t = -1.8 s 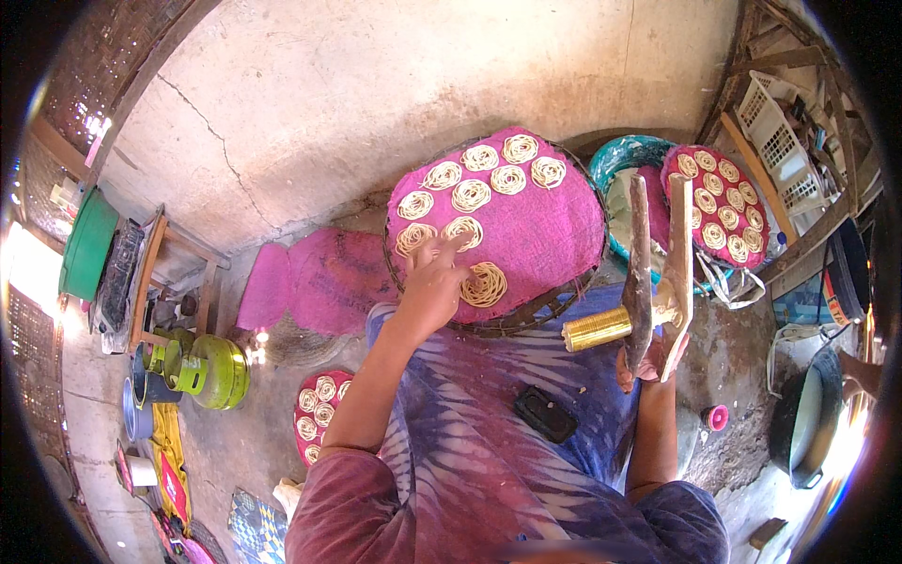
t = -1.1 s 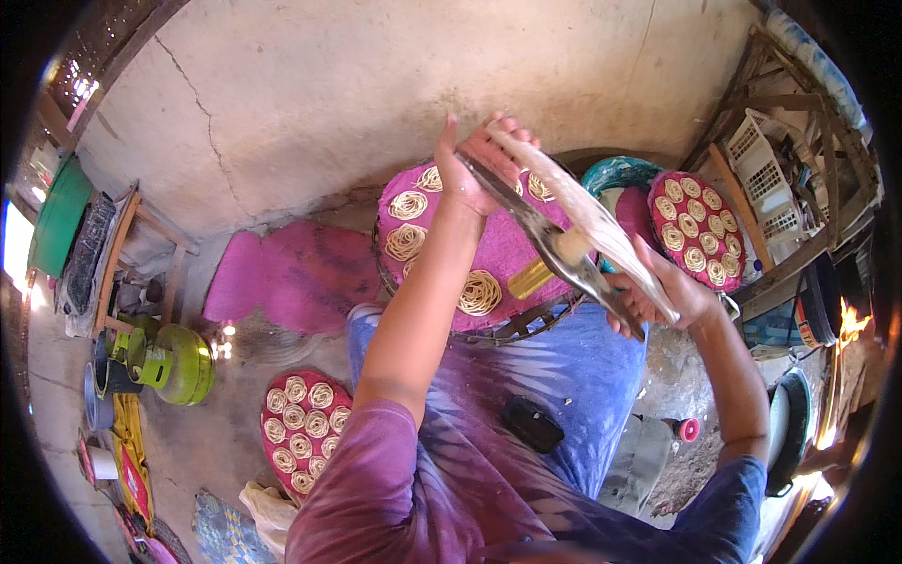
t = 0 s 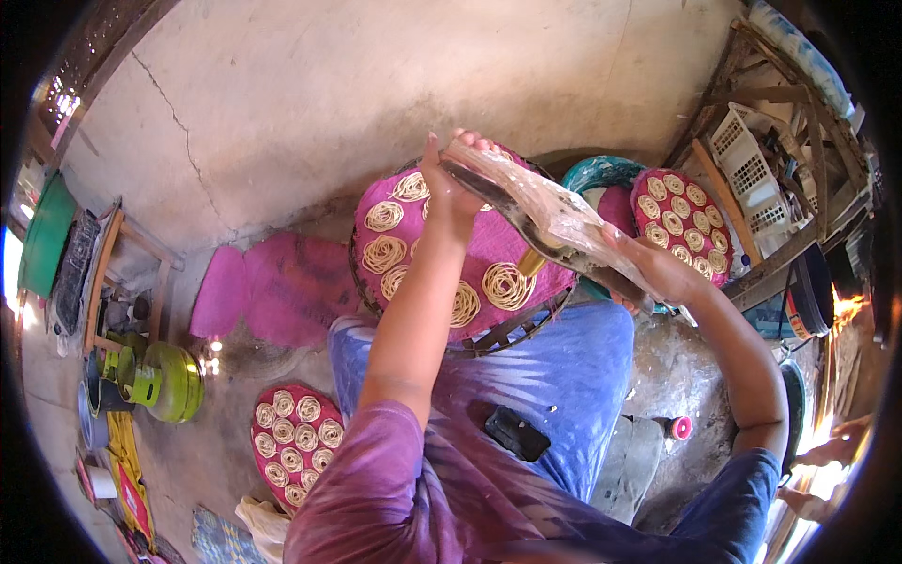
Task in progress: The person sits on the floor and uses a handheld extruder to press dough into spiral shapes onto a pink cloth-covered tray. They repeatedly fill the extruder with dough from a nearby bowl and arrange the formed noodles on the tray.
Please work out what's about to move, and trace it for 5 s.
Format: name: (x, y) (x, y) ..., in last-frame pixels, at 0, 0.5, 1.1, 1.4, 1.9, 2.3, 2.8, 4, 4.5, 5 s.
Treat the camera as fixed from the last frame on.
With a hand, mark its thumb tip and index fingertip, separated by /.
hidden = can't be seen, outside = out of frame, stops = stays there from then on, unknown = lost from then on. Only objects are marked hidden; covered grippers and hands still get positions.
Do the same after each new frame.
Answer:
metal extruder handle with brass barrel: (543, 247) (558, 237) (550, 220) (498, 207) (499, 212) (496, 218) (511, 208) (523, 193) (529, 205) (560, 198)
wooden extruder plunger handle: (561, 214) (584, 208) (589, 197) (526, 173) (506, 178) (504, 186) (527, 179) (530, 166) (536, 176) (573, 175)
left hand: (431, 130)/(463, 131) (524, 216)/(524, 234) (424, 166)/(458, 143) (378, 102)/(420, 96) (379, 130)/(401, 129) (379, 133)/(404, 133) (486, 180)/(487, 203) (426, 118)/(447, 123) (428, 115)/(446, 123) (533, 159)/(534, 178)
right hand: (608, 232)/(608, 281) (626, 236)/(612, 278) (638, 236)/(607, 266) (573, 179)/(565, 238) (542, 179)/(563, 235) (549, 191)/(563, 243) (572, 198)/(570, 239) (570, 167)/(595, 226) (581, 180)/(591, 228) (616, 187)/(612, 229)

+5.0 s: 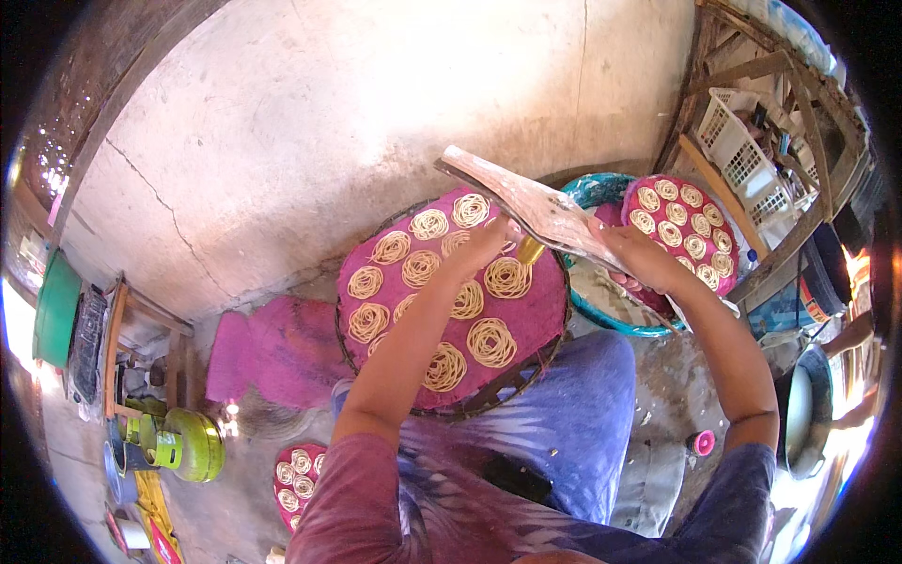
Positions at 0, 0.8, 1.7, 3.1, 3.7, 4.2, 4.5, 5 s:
metal extruder handle with brass barrel: (536, 243) (559, 256) (459, 400) (222, 420) (219, 412) (204, 414) (380, 360) (389, 367)
wooden extruder plunger handle: (547, 214) (582, 227) (522, 508) (306, 441) (310, 434) (269, 425) (288, 381) (277, 410)
dough-coated spatula: hidden hidden hidden (617, 287) (577, 286) (621, 282) (546, 316) (429, 377)
left hand: (506, 200)/(513, 217) (506, 305)/(495, 254) (516, 404)/(524, 375) (211, 405)/(206, 387) (267, 394)/(252, 382) (280, 390)/(243, 372) (399, 379)/(370, 344) (407, 381)/(386, 349)
right hand: (593, 222)/(598, 264) (641, 265)/(622, 288) outside/(354, 560) (634, 301)/(635, 304) (595, 297)/(598, 294) (673, 299)/(673, 303) (648, 358)/(627, 359) (516, 431)/(483, 408)

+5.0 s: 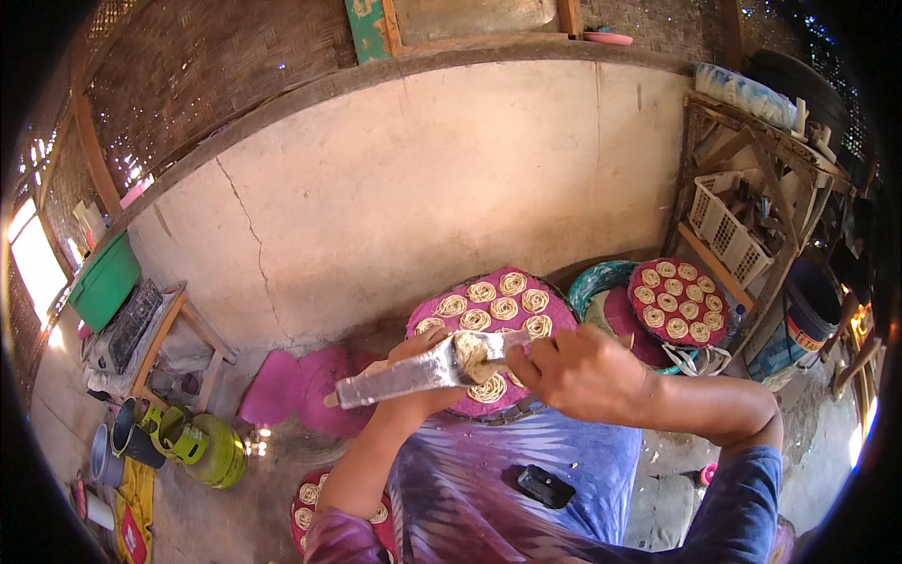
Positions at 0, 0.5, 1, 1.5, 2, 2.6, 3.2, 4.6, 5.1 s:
metal extruder handle with brass barrel: (462, 358) (457, 362) (462, 365) (433, 332) (272, 380) (443, 407) (525, 455) (615, 388) (575, 406)
wooden extruder plunger handle: (369, 384) (370, 383) (368, 387) (363, 388) (353, 411) (594, 389) (556, 429) (654, 374) (625, 395)
round woven tray lined with pink cloth: (493, 331) (493, 331) (493, 331) (493, 331) (493, 331) (493, 331) (493, 331) (493, 351) (492, 347)
dough-coated spatula: (490, 361) (491, 369) (492, 371) (479, 362) (617, 344) (646, 352) stops
left hand: (472, 370)/(462, 345) (461, 365)/(450, 346) (459, 366)/(447, 342) (442, 335)/(427, 319) (314, 375)/(303, 359) (470, 411)/(459, 390) (550, 480)/(565, 449) (399, 367)/(406, 369) (384, 342)/(384, 334)
right hand: (549, 370)/(531, 353) (547, 376)/(531, 358) (555, 380)/(536, 358) (523, 402)/(517, 395) (619, 351)/(624, 337) (614, 392)/(575, 408) (560, 472)/(562, 403) (659, 435)/(594, 413) (636, 447)/(564, 433)

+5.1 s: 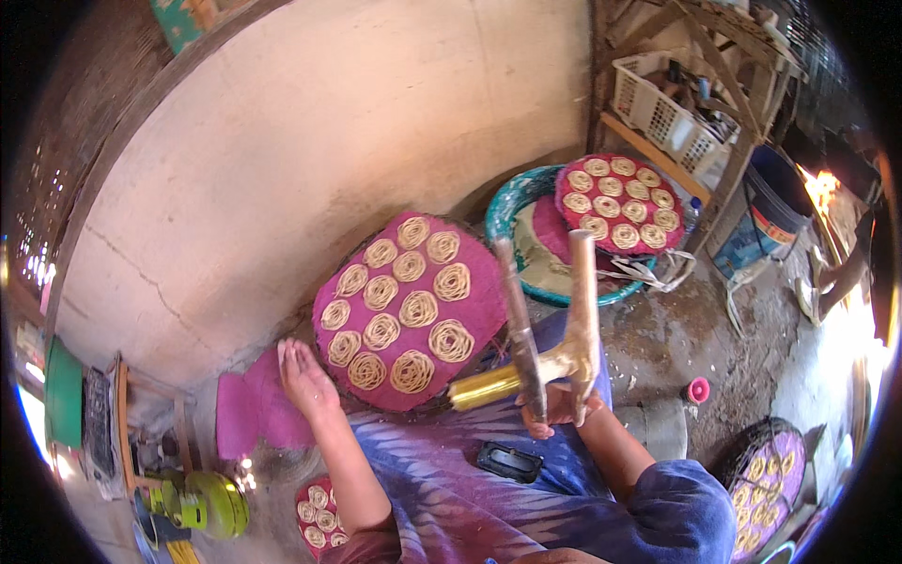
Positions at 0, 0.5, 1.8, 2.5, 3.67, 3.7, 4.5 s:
metal extruder handle with brass barrel: (519, 372) (490, 409) (531, 395) (423, 354) (437, 357) (438, 355) (391, 379)
wooden extruder plunger handle: (578, 345) (543, 375) (589, 367) (441, 304) (439, 322) (438, 322) (393, 346)
left hand: (292, 351)/(291, 341) (507, 212)/(505, 207) (367, 419)/(360, 425) (292, 275)/(324, 249) (309, 298)/(327, 292) (308, 302)/(326, 295) (226, 317)/(242, 319)
right hand: (604, 407)/(515, 404) (587, 429)/(509, 416) (605, 415)/(525, 418) (483, 298)/(491, 356) (481, 302)/(482, 349) (483, 300)/(471, 348) (444, 369)/(433, 343)

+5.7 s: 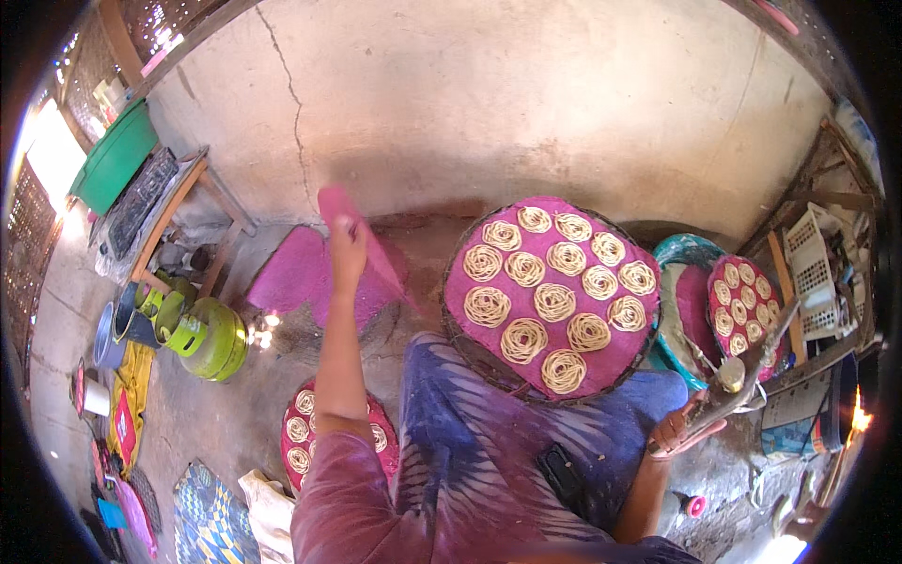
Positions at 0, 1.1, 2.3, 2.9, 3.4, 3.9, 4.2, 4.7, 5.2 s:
metal extruder handle with brass barrel: (741, 378) (731, 380) (569, 469) (557, 488) (565, 489) (562, 486) (561, 484) (560, 482) (602, 449)
wooden extruder plunger handle: (764, 358) (752, 369) (611, 450) (601, 473) (606, 476) (603, 472) (601, 471) (599, 470) (648, 425)
round pink cloth with dark markings: (364, 247) (563, 276) (552, 285) stops
left hand: (362, 228)/(355, 224) (569, 346)/(577, 334) (568, 426)/(627, 403) (562, 503)/(618, 471) (573, 510)/(622, 482) (571, 510)/(622, 480) (570, 508)/(620, 479) (571, 506)/(622, 479) (581, 311)/(642, 361)
right hand: (722, 423)/(702, 390) (717, 423)/(697, 391) (615, 475)/(571, 458) (603, 481)/(565, 461) (604, 480)/(567, 461) (604, 482)/(558, 452) (602, 481)/(557, 450) (602, 481)/(556, 450) (659, 448)/(601, 449)

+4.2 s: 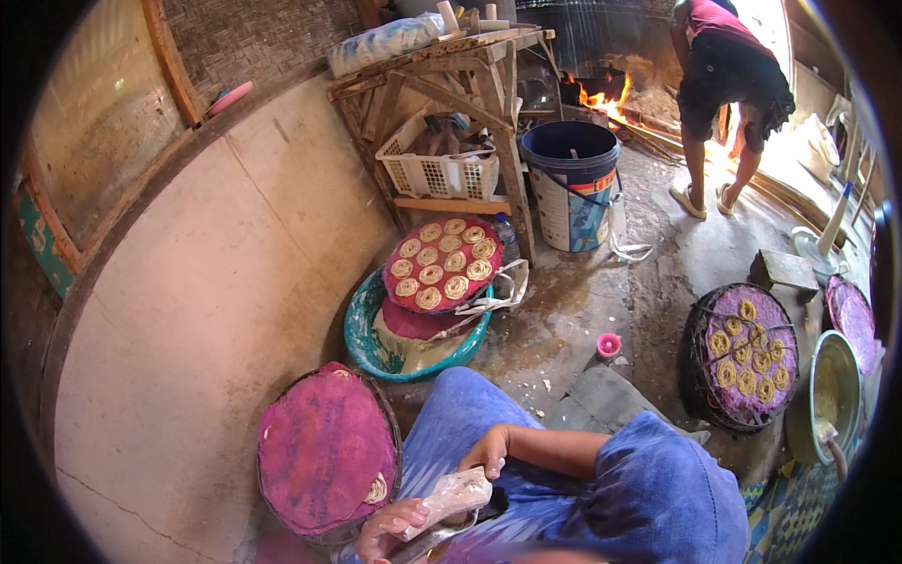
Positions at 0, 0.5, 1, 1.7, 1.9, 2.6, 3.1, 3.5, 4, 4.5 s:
metal extruder handle with brass barrel: (443, 533) (442, 532) (386, 513) (318, 477) (325, 467) (334, 450) (338, 434) (334, 416) (336, 431) (339, 418)
wooden extruder plunger handle: (452, 496) (451, 497) (383, 472) (297, 452) (304, 441) (323, 424) (332, 406) (332, 385) (325, 401) (323, 396)
left hand: outside/(397, 519) outside/(395, 520) (231, 508)/(284, 485) (227, 482)/(231, 468) (232, 478)/(234, 460) (245, 447)/(268, 426) (322, 441)/(345, 441) (353, 469)/(328, 450) (234, 432)/(247, 407) (245, 432)/(252, 415)
right hand: (496, 477)/(463, 499) (497, 477)/(466, 498) (447, 445)/(446, 482) (307, 439)/(362, 449) (304, 431)/(364, 441) (342, 410)/(387, 425) (360, 395)/(394, 416) (363, 374)/(387, 403) (338, 380)/(383, 410) (326, 381)/(382, 392)

